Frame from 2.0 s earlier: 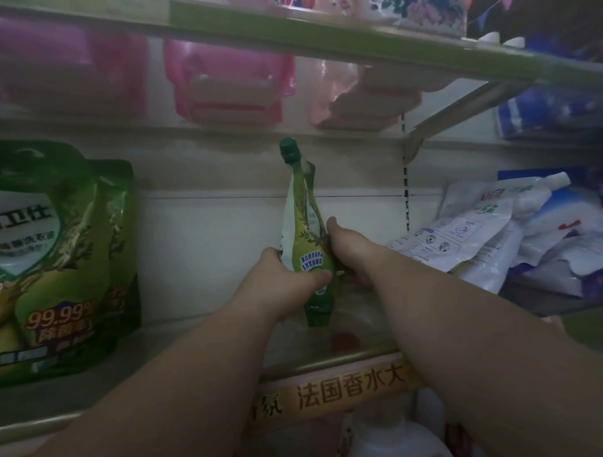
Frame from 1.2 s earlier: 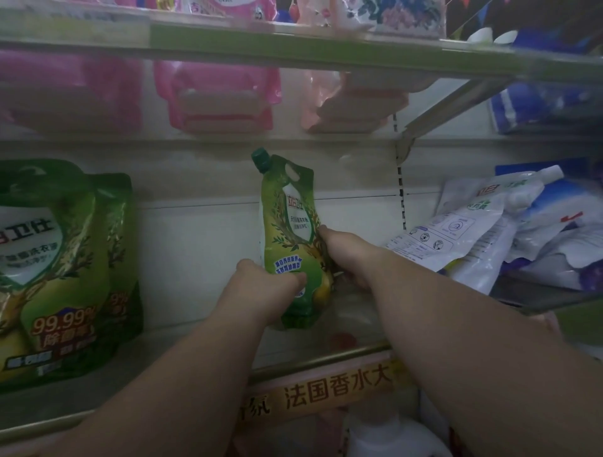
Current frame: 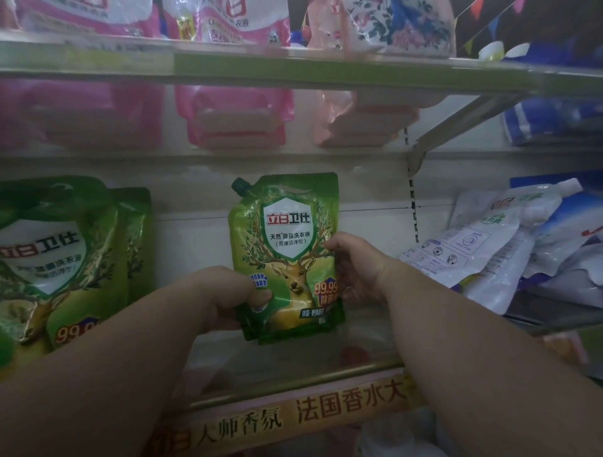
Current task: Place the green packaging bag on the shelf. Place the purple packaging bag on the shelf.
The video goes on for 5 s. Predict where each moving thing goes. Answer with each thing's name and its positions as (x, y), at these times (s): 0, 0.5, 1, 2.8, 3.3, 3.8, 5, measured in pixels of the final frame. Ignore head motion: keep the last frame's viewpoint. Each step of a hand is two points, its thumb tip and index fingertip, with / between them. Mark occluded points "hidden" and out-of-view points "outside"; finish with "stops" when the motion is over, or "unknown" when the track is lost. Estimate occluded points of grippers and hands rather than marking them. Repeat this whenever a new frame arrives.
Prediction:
small green detergent pouch: (289, 257) (285, 258) (275, 255) (213, 259) (212, 261) (211, 261) (236, 262)
left hand: (267, 302)/(261, 296) (238, 280)/(248, 280) (228, 282)/(241, 278) (186, 285)/(192, 286) unknown
right hand: (324, 246)/(314, 268) (329, 273)/(315, 273) (308, 279)/(310, 274) (252, 278)/(256, 279) (249, 276)/(256, 275) (249, 277)/(255, 274) (293, 266)/(311, 262)

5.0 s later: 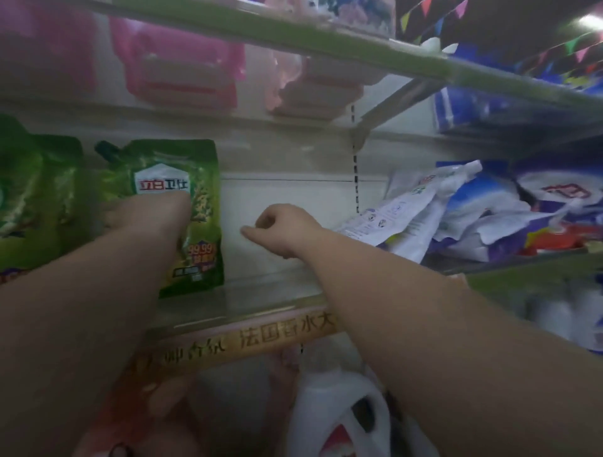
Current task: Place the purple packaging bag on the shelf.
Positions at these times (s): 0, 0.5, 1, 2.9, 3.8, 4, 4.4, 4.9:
purple and white detergent pouch: (384, 219) (384, 219) (384, 219) (363, 209) (312, 212) (312, 212) (312, 213) (308, 211)
right hand: (241, 225)/(260, 224) (358, 222)/(344, 201) (403, 229)/(390, 209) (384, 245)/(391, 242) (361, 248)/(379, 234) (361, 249)/(376, 242) (334, 209)/(343, 212) (323, 211)/(325, 226)

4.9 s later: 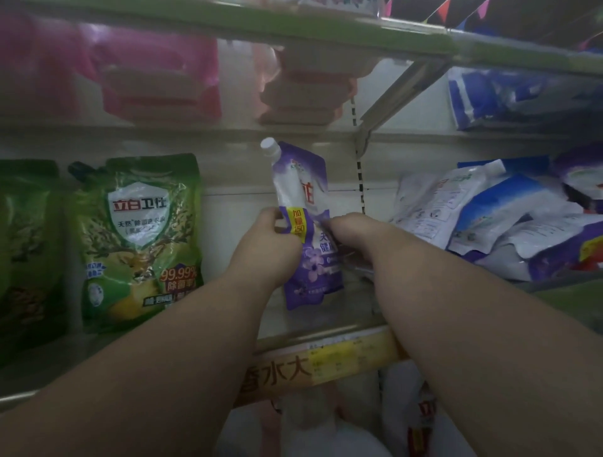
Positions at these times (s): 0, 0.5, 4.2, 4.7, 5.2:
purple and white detergent pouch: (307, 226) (307, 226) (267, 230) stops
left hand: (293, 240)/(297, 219) (290, 222)/(291, 233) (241, 241)/(248, 252) (263, 266)/(250, 267) (266, 244)/(254, 259)
right hand: (320, 225)/(323, 242) (337, 223)/(339, 228) (292, 231)/(305, 222) (293, 232)/(307, 223) (296, 231)/(319, 222)

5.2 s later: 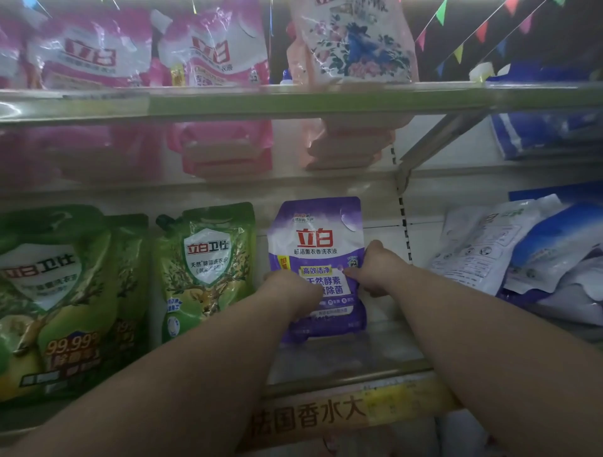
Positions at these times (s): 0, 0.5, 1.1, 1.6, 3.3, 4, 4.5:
purple and white detergent pouch: (485, 250) (485, 250) (485, 250) (474, 257) (441, 256) (423, 257) (420, 255)
left hand: (316, 282)/(305, 296) (356, 268)/(331, 254) (450, 280)/(438, 241) (532, 301)/(459, 228) (478, 276)/(454, 288) (450, 285)/(441, 307) (449, 286)/(426, 298)
right hand: (343, 268)/(365, 259) (366, 260)/(384, 256) (470, 255)/(459, 242) (516, 263)/(506, 257) (499, 248)/(489, 254) (455, 252)/(445, 242) (436, 227)/(437, 232)

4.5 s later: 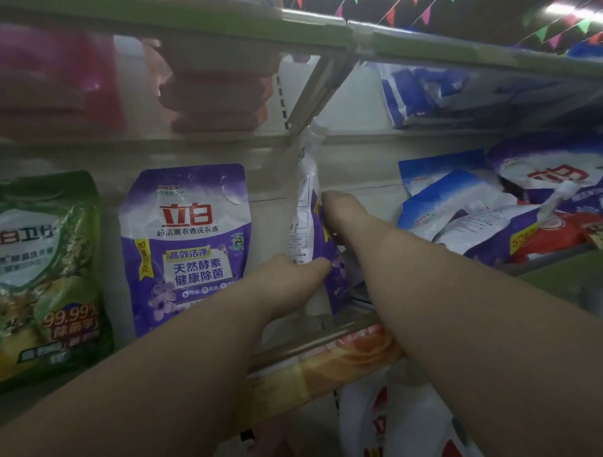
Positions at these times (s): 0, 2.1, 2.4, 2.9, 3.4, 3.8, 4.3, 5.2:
purple and white detergent pouch: (315, 226) (280, 228) (281, 226) (278, 228) (278, 227) (259, 230) (221, 236) (185, 248)
left hand: (327, 257)/(310, 271) (253, 265)/(243, 252) (231, 268)/(236, 247) (228, 265)/(227, 249) (234, 271)/(223, 257) (198, 237)/(193, 233) (148, 244)/(154, 251) (100, 252)/(105, 254)
right hand: (326, 195)/(324, 200) (316, 192)/(303, 217) (314, 193)/(309, 211) (312, 193)/(310, 212) (311, 187)/(316, 207) (294, 189)/(301, 206) (264, 194)/(274, 210) (229, 203)/(239, 218)

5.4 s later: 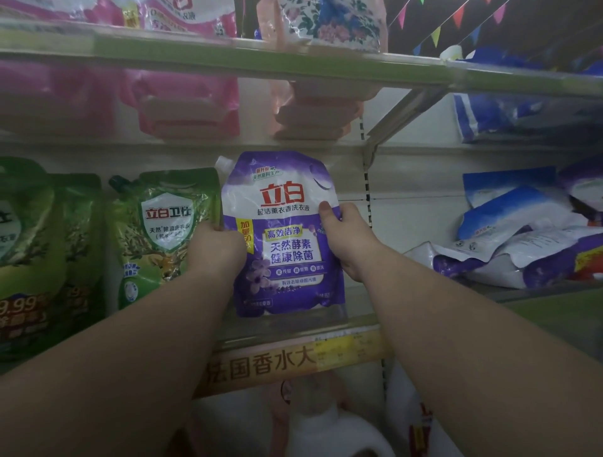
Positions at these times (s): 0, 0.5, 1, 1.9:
purple and white detergent pouch: (443, 261) (443, 261) (443, 261) (491, 275)
left hand: (226, 238)/(230, 233) (289, 207)/(266, 186) (447, 247)/(425, 189) (495, 271)/(480, 237)
right hand: (319, 204)/(325, 214) (350, 197)/(358, 206) (446, 199)/(454, 193) (490, 212)/(495, 220)

